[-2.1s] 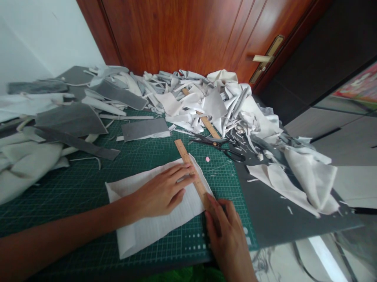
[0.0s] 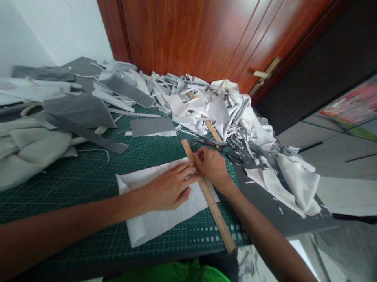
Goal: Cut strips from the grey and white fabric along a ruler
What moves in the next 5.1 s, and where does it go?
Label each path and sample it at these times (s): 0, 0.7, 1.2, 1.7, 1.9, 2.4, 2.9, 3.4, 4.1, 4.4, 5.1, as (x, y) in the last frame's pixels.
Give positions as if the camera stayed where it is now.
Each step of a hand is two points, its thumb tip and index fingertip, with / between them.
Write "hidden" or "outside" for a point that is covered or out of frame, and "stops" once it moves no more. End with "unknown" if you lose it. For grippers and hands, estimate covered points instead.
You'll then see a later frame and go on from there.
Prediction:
black scissors: (221, 148) (221, 148) (221, 148) (221, 148) (221, 148) (221, 148) (221, 147) (225, 149) (245, 244) (241, 236) (232, 212)
right hand: (195, 154)/(197, 156) (196, 157)/(198, 164) (206, 178)/(208, 187) (220, 207)/(223, 220) (225, 191)/(228, 202) (229, 147)/(226, 144) (230, 153)/(229, 147) (234, 156)/(237, 150) (260, 272)/(263, 272) unknown

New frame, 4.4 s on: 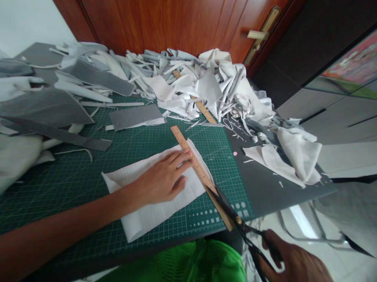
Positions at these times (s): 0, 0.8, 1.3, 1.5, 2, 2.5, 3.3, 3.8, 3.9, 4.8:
white fabric piece: (156, 207) (158, 205) (157, 207) (158, 208) (153, 209) (147, 215) (151, 199) (150, 197) (149, 198) (152, 206)
wooden ruler: (199, 172) (201, 175) (201, 175) (202, 177) (195, 171) (178, 164) (158, 153) (156, 151) stops
black scissors: (242, 214) (231, 193) (209, 167) (206, 165) (198, 149) (181, 126) (182, 121) (191, 127) (192, 127) (157, 140)
left hand: (186, 177)/(196, 165) (185, 176)/(195, 166) (184, 178)/(194, 166) (184, 179)/(194, 167) (178, 185)/(184, 165) (168, 185)/(161, 164) (157, 153)/(157, 152) (147, 148)/(151, 145) (149, 153)/(157, 152) (162, 175)/(171, 160)

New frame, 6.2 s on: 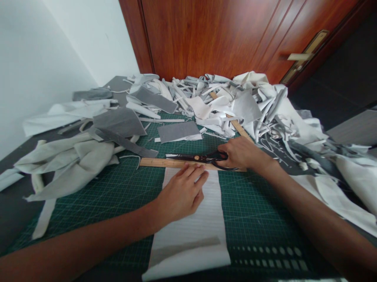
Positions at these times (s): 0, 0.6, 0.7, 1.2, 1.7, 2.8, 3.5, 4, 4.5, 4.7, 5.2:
white fabric piece: (188, 220) (189, 219) (190, 220) (190, 217) (191, 214) (186, 205) (186, 208) stops
black scissors: (201, 158) (205, 155) (214, 150) (234, 151) (233, 150) (238, 151) (248, 161) (241, 165) (237, 164) stops
left hand: (201, 188)/(208, 175) (201, 188)/(208, 175) (201, 188)/(208, 175) (199, 185)/(209, 174) (197, 181)/(210, 169) (197, 155)/(195, 157) (200, 153)/(198, 157) stops
right hand: (214, 160)/(224, 157) (221, 156)/(230, 155) (230, 153)/(237, 153) (249, 157)/(251, 154) (247, 156)/(251, 154) (253, 158)/(258, 156) (264, 169)/(271, 167) (257, 171)/(266, 169) (253, 170)/(261, 169) stops

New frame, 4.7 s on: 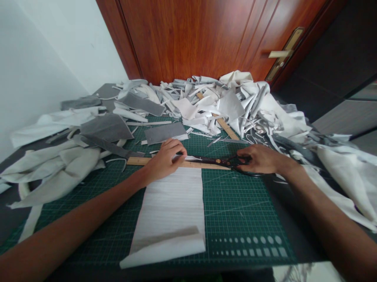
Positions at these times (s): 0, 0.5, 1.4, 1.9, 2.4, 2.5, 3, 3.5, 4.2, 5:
black scissors: (222, 161) (223, 161) (223, 161) (223, 161) (218, 159) (218, 160) (215, 159) (216, 161) (216, 161) (206, 159)
right hand: (237, 167)/(245, 166) (237, 166)/(247, 165) (237, 165)/(249, 165) (237, 165)/(251, 165) (232, 163)/(244, 163) (232, 163)/(243, 163) (228, 164)/(238, 163) (230, 165)/(241, 164) (230, 164)/(243, 165) (219, 164)/(230, 162)

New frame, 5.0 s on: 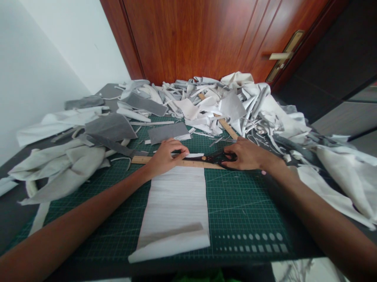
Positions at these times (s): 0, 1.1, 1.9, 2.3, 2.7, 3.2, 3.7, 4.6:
left hand: (190, 153)/(186, 157) (178, 153)/(174, 156) stops

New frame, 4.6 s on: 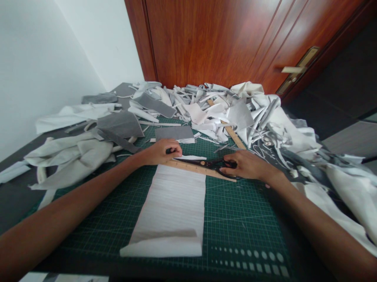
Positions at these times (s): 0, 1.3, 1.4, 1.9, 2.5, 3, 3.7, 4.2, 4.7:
left hand: (183, 154)/(178, 157) (183, 154)/(178, 157) (184, 154)/(178, 157) (183, 153)/(178, 157) (184, 154)/(179, 158) (182, 154)/(177, 157) (176, 153)/(171, 156) stops

